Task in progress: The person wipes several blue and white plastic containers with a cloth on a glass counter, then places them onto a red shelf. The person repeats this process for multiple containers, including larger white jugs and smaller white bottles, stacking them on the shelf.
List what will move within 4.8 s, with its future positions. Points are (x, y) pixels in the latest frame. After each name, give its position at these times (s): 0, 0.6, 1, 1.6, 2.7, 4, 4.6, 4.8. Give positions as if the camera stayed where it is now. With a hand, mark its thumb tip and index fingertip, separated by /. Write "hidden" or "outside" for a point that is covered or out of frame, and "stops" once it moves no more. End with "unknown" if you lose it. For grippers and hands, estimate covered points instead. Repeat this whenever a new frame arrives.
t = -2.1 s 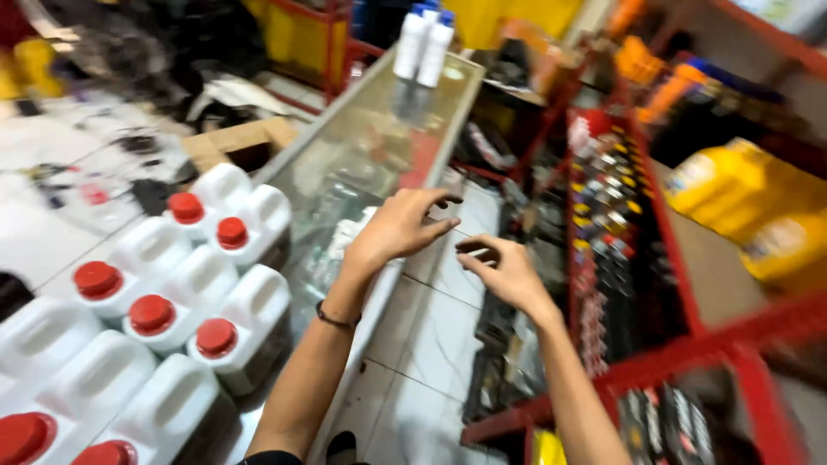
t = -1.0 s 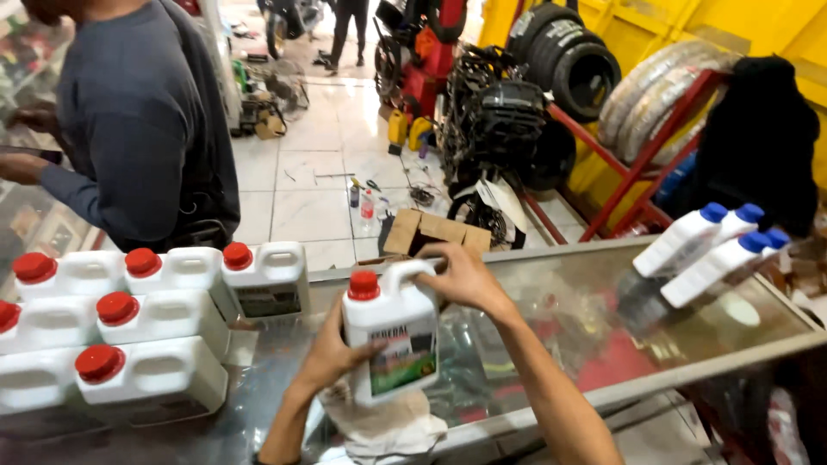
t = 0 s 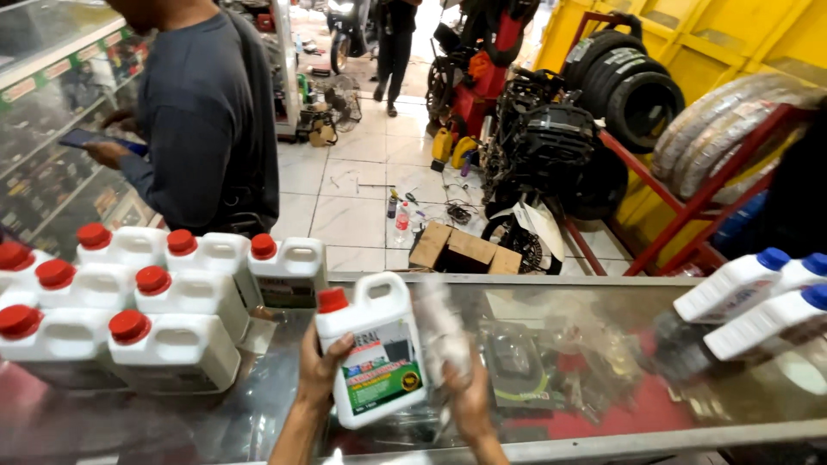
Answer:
white Federal jug with red cap: (372, 351) (405, 394) (409, 370) (434, 330) (477, 352) (494, 352) (481, 330) (485, 321)
white wiping cloth: (443, 336) (423, 322) (458, 333) (456, 403) (519, 386) (492, 343) (547, 364) (537, 370)
left hand: (349, 340)/(347, 313) (401, 367)/(397, 337) (397, 346)/(396, 319) (425, 357)/(397, 308) (467, 351)/(454, 323) (450, 334)/(477, 326) (444, 313)/(467, 312) (456, 311)/(472, 307)
right hand: (449, 353)/(460, 325) (415, 356)/(422, 320) (453, 358)/(479, 319) (489, 348)/(449, 334) (535, 370)/(515, 360) (468, 368)/(479, 322) (519, 380)/(533, 351) (552, 365)/(557, 346)

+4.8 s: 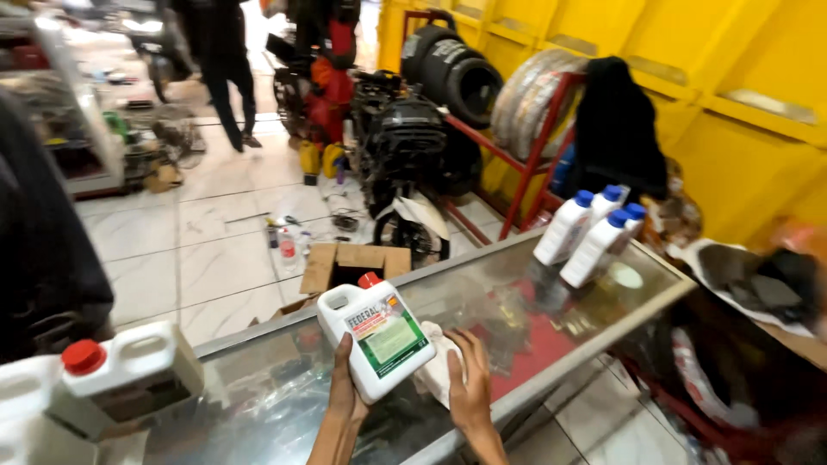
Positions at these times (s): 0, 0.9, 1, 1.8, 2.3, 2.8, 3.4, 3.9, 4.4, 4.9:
white wiping cloth: (437, 362) (472, 385) stops
left hand: (348, 336)/(366, 322) outside outside unknown
right hand: (448, 351)/(449, 331) outside unknown

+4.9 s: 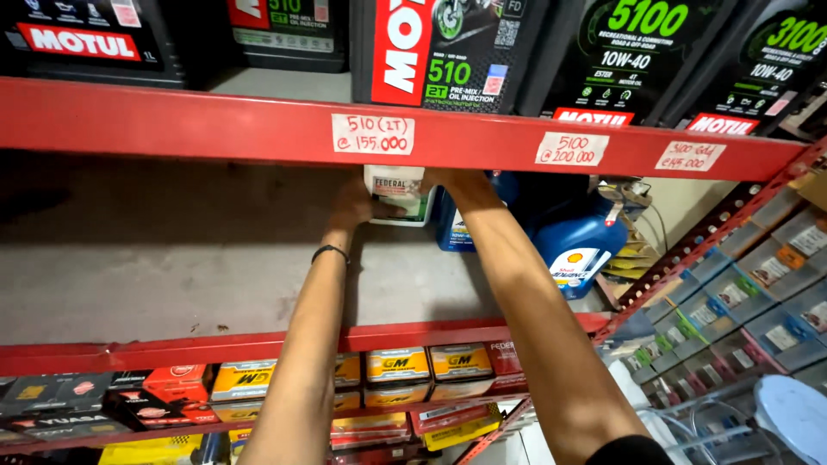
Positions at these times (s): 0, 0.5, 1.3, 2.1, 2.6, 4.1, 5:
left hand: (400, 217)/(393, 178) (402, 215)/(391, 176) (301, 279)/(293, 243) unknown
right hand: (422, 188)/(420, 143) (418, 170)/(417, 124) (333, 271)/(314, 227) unknown

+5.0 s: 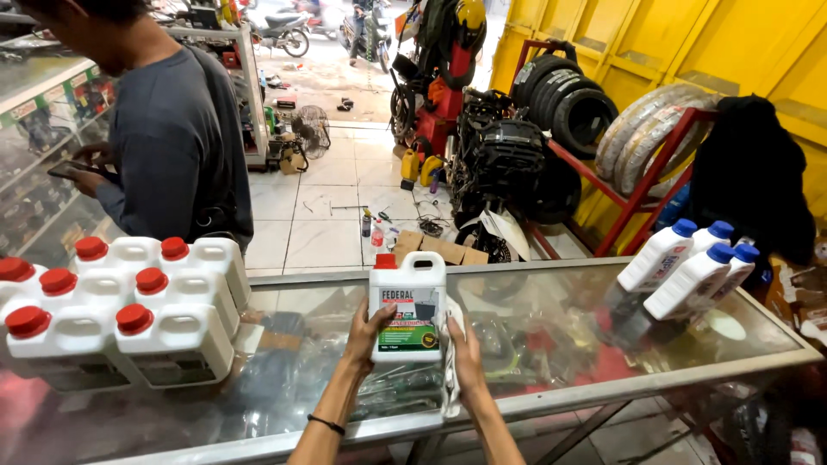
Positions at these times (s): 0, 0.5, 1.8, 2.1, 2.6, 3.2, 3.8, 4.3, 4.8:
white Federal jug with red cap: (408, 306) (408, 294) (412, 312) (417, 302) (427, 315) (447, 321) (457, 326) (448, 313) (494, 309)
white wiping cloth: (452, 355) (446, 347) (451, 281) (458, 345) (464, 301) (447, 321) (492, 350) (484, 309) (470, 312)
left hand: (392, 307)/(391, 295) (404, 294)/(391, 282) (426, 305)/(408, 288) (423, 287)/(395, 279) (386, 310)/(422, 312) (395, 312)/(432, 306) (398, 322)/(429, 319) (392, 310)/(422, 303) (472, 342)/(487, 337)
right hand: (455, 313)/(450, 301) (469, 323)/(443, 308) (432, 312)/(452, 278) (444, 339)/(458, 316) (437, 325)/(457, 290) (431, 361)/(431, 319) (478, 327)/(475, 313) (468, 323)/(472, 305) (446, 291)/(475, 292)

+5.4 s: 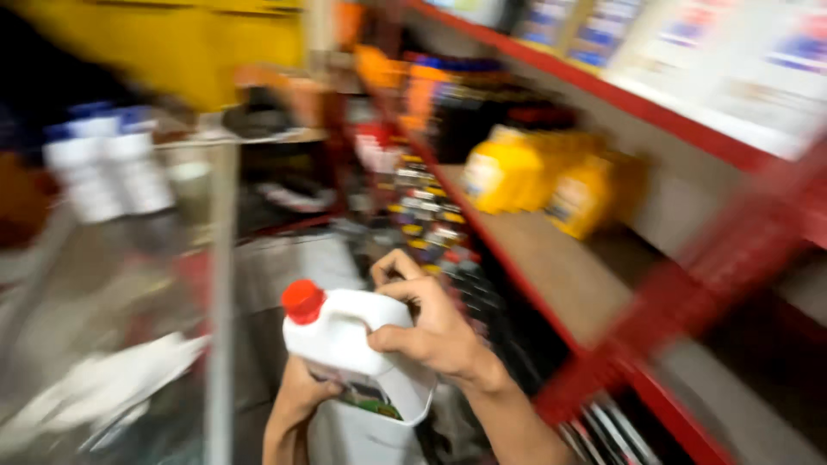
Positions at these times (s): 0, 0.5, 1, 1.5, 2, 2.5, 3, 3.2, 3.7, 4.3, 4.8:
white Federal jug with red cap: (362, 354) outside hidden hidden hidden outside outside outside hidden hidden hidden
left hand: (345, 384)/(335, 325) outside outside outside outside outside outside outside outside outside outside/(424, 412)
right hand: (374, 350)/(375, 325) outside unknown

